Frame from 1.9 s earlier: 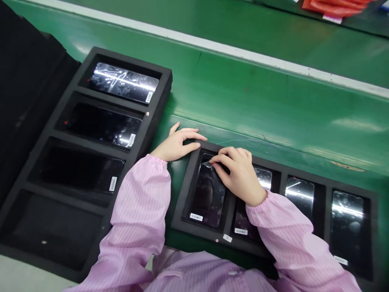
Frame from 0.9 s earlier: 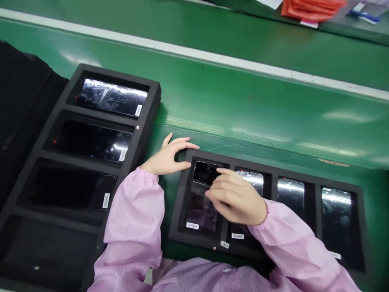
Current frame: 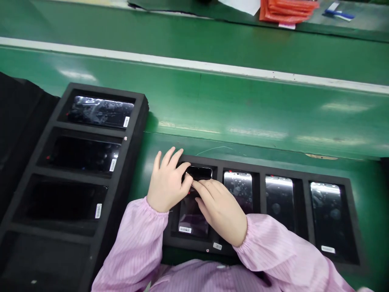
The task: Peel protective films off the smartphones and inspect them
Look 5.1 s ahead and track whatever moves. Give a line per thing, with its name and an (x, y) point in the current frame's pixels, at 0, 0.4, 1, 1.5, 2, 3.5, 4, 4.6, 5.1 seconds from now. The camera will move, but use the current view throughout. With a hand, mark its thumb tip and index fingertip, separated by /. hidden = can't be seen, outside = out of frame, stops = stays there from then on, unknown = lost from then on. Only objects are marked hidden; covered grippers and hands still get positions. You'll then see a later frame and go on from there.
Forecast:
dark smartphone with blue camera lenses: (194, 204) (192, 209) (192, 216) (195, 215) (198, 216) (209, 199) (243, 190) (214, 198) (241, 242)
left hand: (186, 172)/(190, 166) (177, 177)/(185, 183) (176, 186)/(182, 190) (190, 191)/(197, 188) (200, 187)/(202, 194) (156, 161)/(191, 152) (160, 162)/(192, 154) (163, 168)/(196, 157) (209, 262)/(195, 222)
right hand: (201, 195)/(191, 183) (196, 210)/(191, 212) (196, 223)/(190, 224) (200, 214)/(194, 218) (206, 211)/(215, 193) (229, 219)/(211, 208) (241, 217)/(214, 217) (236, 217)/(209, 206) (240, 279)/(229, 259)

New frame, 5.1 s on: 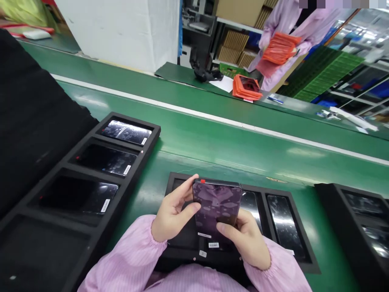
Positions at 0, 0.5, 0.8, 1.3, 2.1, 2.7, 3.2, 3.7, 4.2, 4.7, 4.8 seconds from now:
dark smartphone with blue camera lenses: (217, 209) (206, 206) (208, 207) (205, 204) (199, 209) (227, 205) (201, 218) (223, 221) (204, 219) (203, 217) (217, 211)
left hand: (200, 203)/(196, 174) (199, 200)/(205, 195) (199, 207)/(205, 202) (199, 208)/(203, 204) (191, 197)/(192, 189) (169, 167)/(190, 163) (167, 166)/(187, 161) (166, 165)/(188, 160) (164, 165)/(186, 159) (162, 168)/(182, 157) (183, 190)/(196, 165)
right hand: (215, 223)/(210, 216) (206, 215)/(208, 205) (217, 203)/(216, 199) (215, 203)/(218, 208) (217, 217)/(217, 186) (225, 222)/(226, 220) (222, 222)/(225, 226) (225, 223)/(227, 226) (223, 223)/(226, 227) (216, 214)/(217, 221) (213, 217)/(211, 229)

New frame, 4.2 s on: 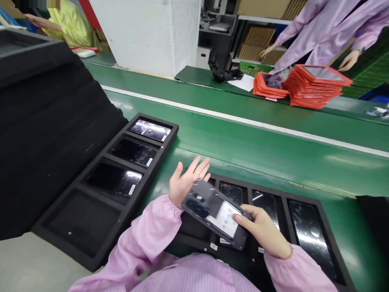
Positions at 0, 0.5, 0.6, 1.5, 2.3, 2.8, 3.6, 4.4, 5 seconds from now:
dark smartphone with blue camera lenses: (216, 213) (216, 211) (230, 207) (223, 216) (225, 220) (223, 226) (219, 222) (220, 221) (200, 205)
left hand: (181, 160)/(201, 155) (180, 161)/(198, 153) (199, 180)/(211, 161) (222, 211)/(221, 194) (223, 220)/(225, 205) (226, 221)/(225, 200) (224, 219)/(226, 201) (223, 214)/(220, 194) (199, 194)/(195, 176)
right hand: (235, 218)/(239, 224) (229, 209)/(230, 217) (226, 211)/(223, 223) (242, 203)/(235, 195) (249, 204)/(250, 214) (250, 204)/(245, 208) (249, 203)/(255, 217) (248, 201)/(239, 194) (230, 198)/(227, 189)

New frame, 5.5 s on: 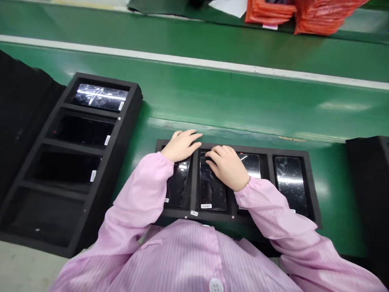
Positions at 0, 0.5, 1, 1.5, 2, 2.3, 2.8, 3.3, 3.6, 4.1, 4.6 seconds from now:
left hand: (197, 143)/(200, 135) (198, 151)/(203, 142) (201, 170)/(205, 140) (201, 171)/(206, 140) (202, 169)/(207, 142) (201, 168)/(207, 144) (194, 162)/(199, 143) stops
right hand: (207, 160)/(207, 157) (229, 159)/(230, 161) (216, 159)/(212, 154) (212, 161)/(212, 152) (258, 146)/(252, 142) (251, 163)/(245, 157) (235, 162)/(232, 156) (256, 165)/(256, 169) (253, 164)/(252, 163) (236, 167)/(234, 165) (259, 160)/(255, 154)

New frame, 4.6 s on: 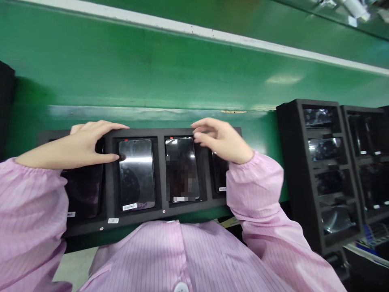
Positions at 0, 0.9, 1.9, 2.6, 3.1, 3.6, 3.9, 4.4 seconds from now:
dark smartphone with gold camera rings: (221, 169) (221, 169) (221, 169) (221, 169) (221, 169) (223, 168) (240, 160) (228, 168)
right hand: (195, 137)/(190, 131) (221, 143)/(218, 138) (236, 141)/(234, 138) (220, 153)/(215, 150) (231, 157)/(228, 149) (215, 175)/(226, 155) (242, 171)/(244, 153) (187, 177)/(191, 157)

